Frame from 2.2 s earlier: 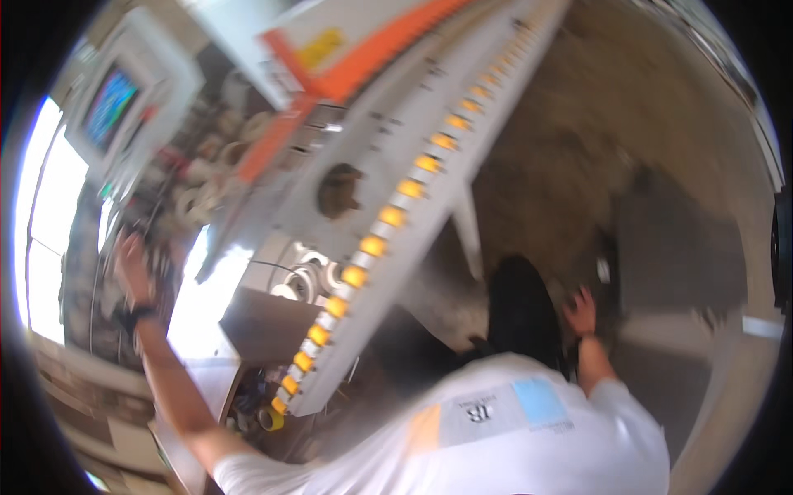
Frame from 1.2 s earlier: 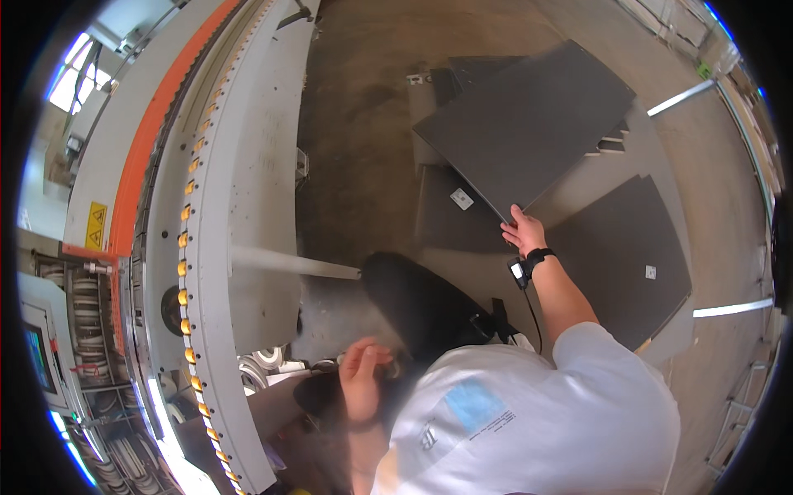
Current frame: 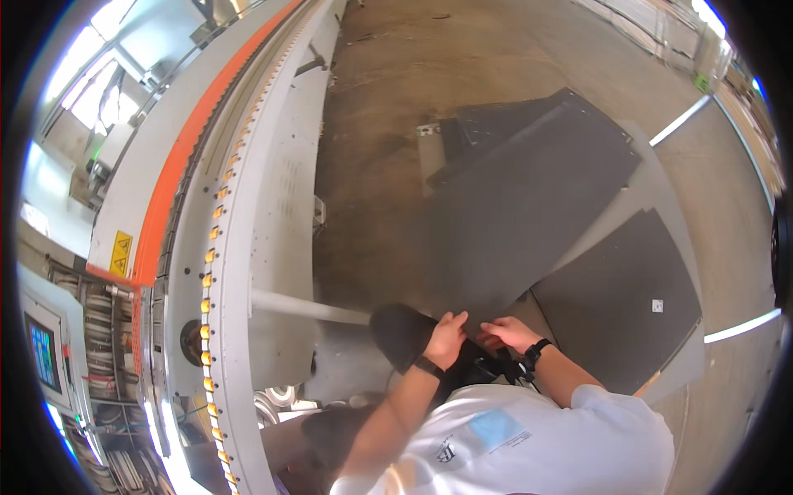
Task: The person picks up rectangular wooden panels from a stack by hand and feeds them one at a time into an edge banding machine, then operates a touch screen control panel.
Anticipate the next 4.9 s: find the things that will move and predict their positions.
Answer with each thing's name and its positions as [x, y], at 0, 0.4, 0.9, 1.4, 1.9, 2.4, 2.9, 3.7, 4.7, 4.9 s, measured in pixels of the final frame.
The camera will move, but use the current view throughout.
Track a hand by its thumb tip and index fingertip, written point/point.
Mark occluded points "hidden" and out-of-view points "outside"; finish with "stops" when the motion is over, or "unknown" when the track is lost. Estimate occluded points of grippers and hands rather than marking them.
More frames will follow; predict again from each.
large plain dark gray panel: [527, 210] [519, 214] [433, 273] [314, 352] [217, 472] [200, 482] [189, 458] [178, 218] stops
large grooved gray panel with label: hidden hidden hidden [520, 172] [520, 172] [520, 172] [520, 172] [520, 172] [525, 195] [508, 223]
left hand: [459, 314]/[465, 310] [463, 317]/[464, 307] [340, 426]/[341, 399] outside outside outside outside [305, 453]/[316, 445] [399, 381]/[403, 375] [426, 353]/[428, 339]
right hand: [483, 324]/[480, 332] [534, 282]/[518, 290] [586, 242]/[569, 242] [510, 225]/[479, 226] [301, 377]/[304, 391] [246, 428]/[263, 428] [226, 394]/[239, 396] [404, 276]/[406, 284] [492, 282]/[485, 282] [471, 327]/[461, 324]

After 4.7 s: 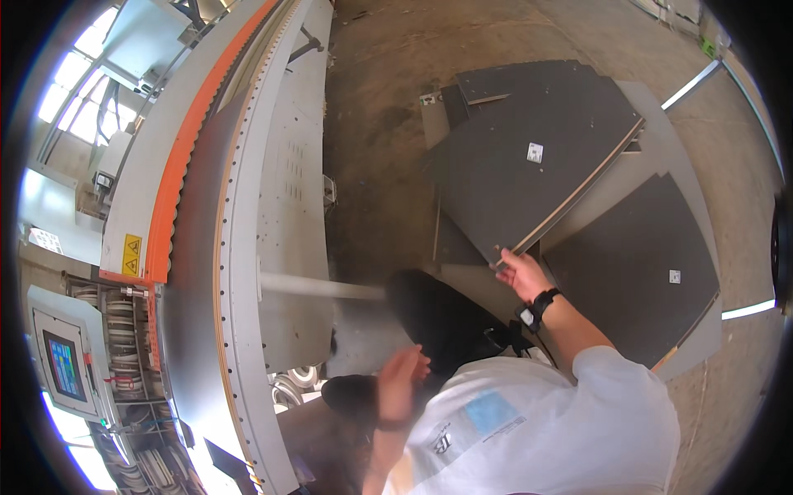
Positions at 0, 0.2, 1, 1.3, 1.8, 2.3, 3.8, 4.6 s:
large grooved gray panel with label: [533, 158] [515, 187] [483, 217] [406, 277] [259, 430] outside [201, 460] [193, 440]
left hand: [413, 355]/[418, 349] [439, 325]/[441, 311] [417, 351]/[419, 328] [364, 451]/[358, 426] outside outside outside [304, 486]/outside
right hand: [505, 250]/[498, 250] [485, 297]/[474, 294] [590, 206]/[578, 206] [575, 210]/[553, 201] [405, 286]/[378, 283] [293, 444]/[293, 440] [294, 416]/[238, 393] [283, 397]/[235, 375]

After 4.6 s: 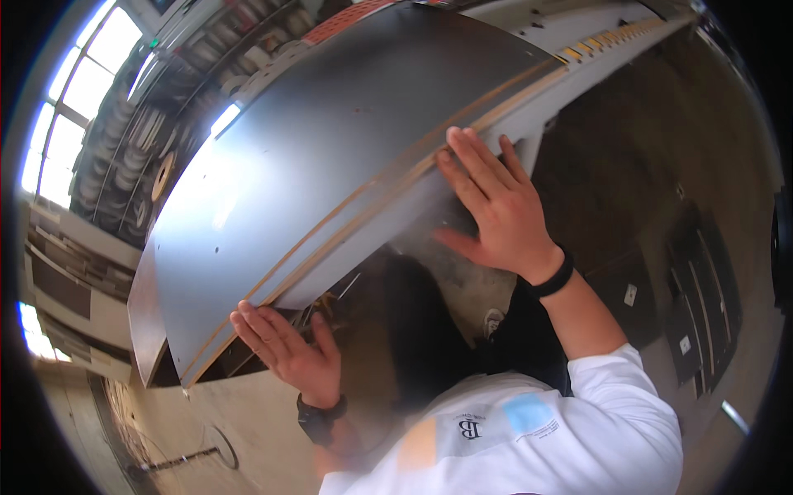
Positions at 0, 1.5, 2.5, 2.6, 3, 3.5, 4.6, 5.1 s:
square gray panel with label: [622, 297] [611, 298] [647, 279] [651, 255] [535, 200] [369, 167] [417, 69] [440, 64]
small gray panel with label: [682, 344] [682, 344] [682, 344] [682, 344] [682, 344] [682, 344] [682, 344] [673, 324]
left hand: [308, 314]/[257, 301] [600, 345]/[585, 331] [566, 339]/[580, 318] [545, 341]/[566, 316] [401, 318]/[435, 294] [364, 251]/[353, 193] [342, 126]/[333, 96] [358, 126]/[344, 99]
right hand: [438, 229]/[438, 153] [613, 339]/[640, 336] [672, 347]/[668, 333] [680, 337]/[674, 318] [654, 257]/[635, 238] [494, 120]/[474, 127] [632, 311]/[639, 310] [658, 344]/[684, 312]

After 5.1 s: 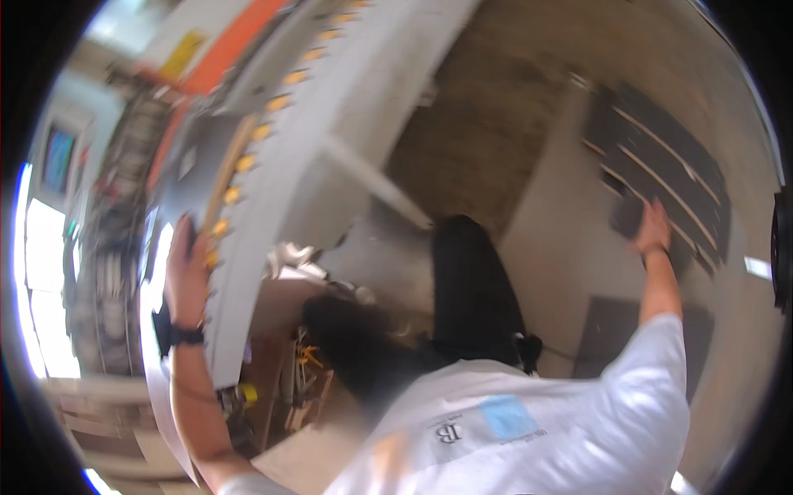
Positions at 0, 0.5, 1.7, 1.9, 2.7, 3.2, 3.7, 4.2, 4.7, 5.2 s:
square gray panel with label: [201, 173] [187, 176] [132, 112] [132, 112] [132, 112] hidden hidden hidden hidden hidden
small gray panel with label: [638, 223] [620, 235] [398, 256] [328, 312] [166, 214] [165, 208] [168, 203] [159, 209] stops
left hand: [201, 237]/[189, 220] [211, 226]/[193, 208] [360, 309]/[384, 287] [309, 325]/[315, 303] [172, 269]/[160, 254] [163, 265]/[155, 251] [159, 272]/[150, 257] stops
right hand: [635, 248]/[648, 201] [577, 244]/[580, 213] [472, 301]/[475, 230] [431, 337]/[425, 245] [462, 291]/[467, 261] [510, 231]/[522, 212] [588, 188]/[612, 177] [593, 198]/[611, 183] [595, 212]/[608, 197] [597, 190]/[613, 185]

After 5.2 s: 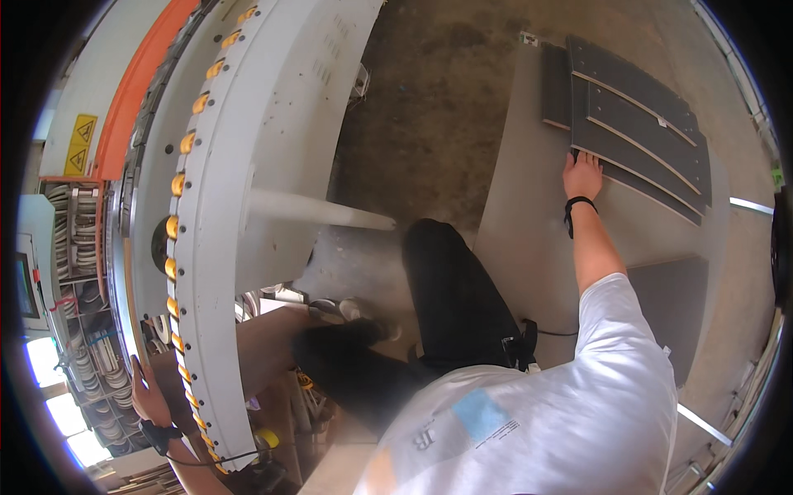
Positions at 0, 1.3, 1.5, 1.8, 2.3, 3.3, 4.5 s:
small gray panel with label: [123, 303] [119, 303] [117, 262] [110, 255] [118, 266] hidden hidden
long narrow gray panel: [644, 132] [644, 132] [613, 172] [608, 179] [609, 196] [609, 199] [481, 264]
wide gray panel with white label: [628, 152] [625, 228] stops
left hand: [144, 367]/[132, 354] [148, 345]/[134, 332] [141, 307]/[131, 298] [143, 286]/[125, 266] [326, 417]/[306, 391] [421, 386]/[418, 365] [415, 384]/[376, 346]
right hand: [568, 154]/[584, 145] [549, 217]/[551, 203] [556, 201]/[547, 174] [556, 208]/[546, 192] [550, 248]/[546, 240] [562, 244]/[554, 250] [460, 330]/[449, 302]

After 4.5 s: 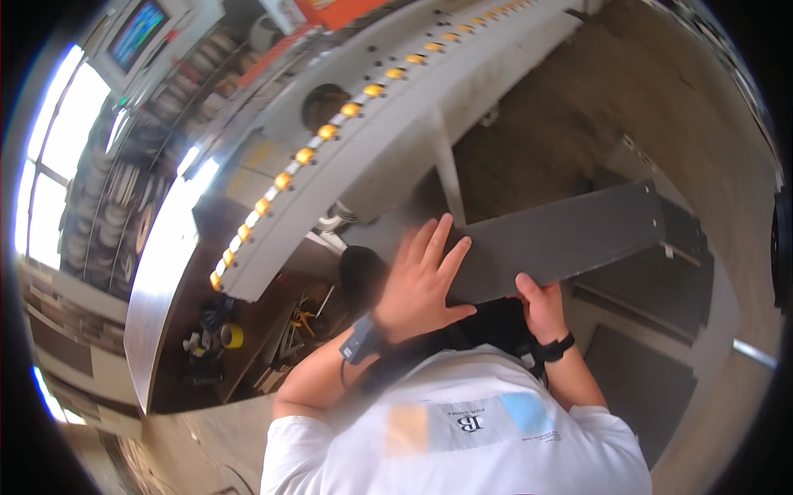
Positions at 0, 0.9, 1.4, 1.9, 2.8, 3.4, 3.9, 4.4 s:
long narrow gray panel: [551, 241] [236, 136] [244, 105] [271, 78] [373, 22] hidden hidden hidden
long narrow gray panel with drilled holes: [682, 229] [682, 229] [682, 229] [641, 202] [604, 236] [586, 243] [453, 257] [264, 209]
left hand: [464, 307]/[469, 241] [201, 261]/[186, 223] [199, 191]/[196, 178] [232, 142]/[229, 131] [420, 291]/[429, 278] [484, 303]/[491, 295] [367, 307]/[379, 291] [225, 332]/[264, 301]
right hand: [521, 276]/[518, 259] [481, 276]/[482, 257] [501, 270]/[501, 257] [595, 214]/[617, 206] [579, 306]/[594, 304] [530, 311]/[515, 307] [597, 268]/[579, 254] [440, 189]/[426, 192]

